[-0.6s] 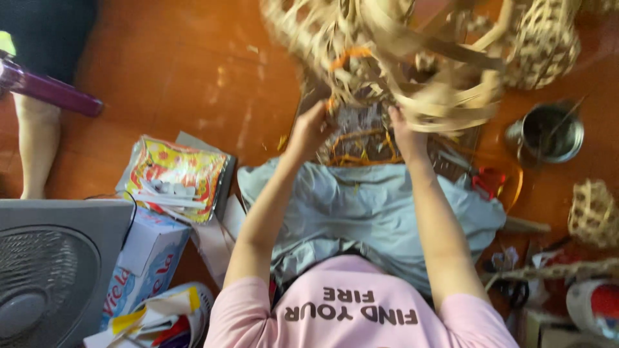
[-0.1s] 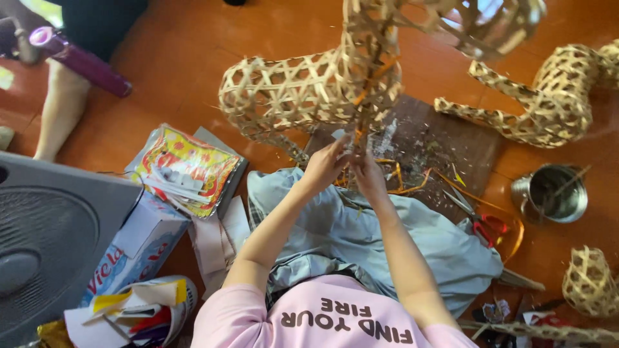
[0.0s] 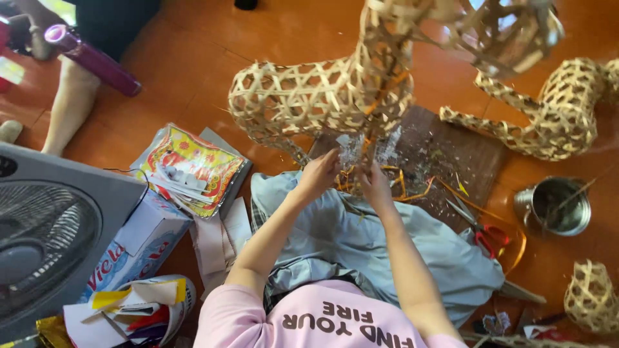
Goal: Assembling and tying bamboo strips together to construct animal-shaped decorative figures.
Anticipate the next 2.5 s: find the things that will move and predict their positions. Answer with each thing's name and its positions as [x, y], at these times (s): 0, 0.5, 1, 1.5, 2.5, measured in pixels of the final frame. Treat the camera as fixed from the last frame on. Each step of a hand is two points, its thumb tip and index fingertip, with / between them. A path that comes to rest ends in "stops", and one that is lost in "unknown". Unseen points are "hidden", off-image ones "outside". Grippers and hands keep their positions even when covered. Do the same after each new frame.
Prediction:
large woven bamboo animal frame: [358, 94] [326, 92] [326, 92] [304, 119] [290, 131]
orange tying strip: hidden [402, 181] [408, 187] [421, 235] [375, 164]
left hand: [340, 165]/[340, 150] [305, 188]/[303, 187] [352, 172]/[339, 142] [359, 179]/[352, 170] [362, 186]/[358, 170]
right hand: [359, 169]/[362, 163] [388, 200]/[398, 180] [410, 193]/[413, 192] [449, 212]/[455, 205] [359, 183]/[363, 169]

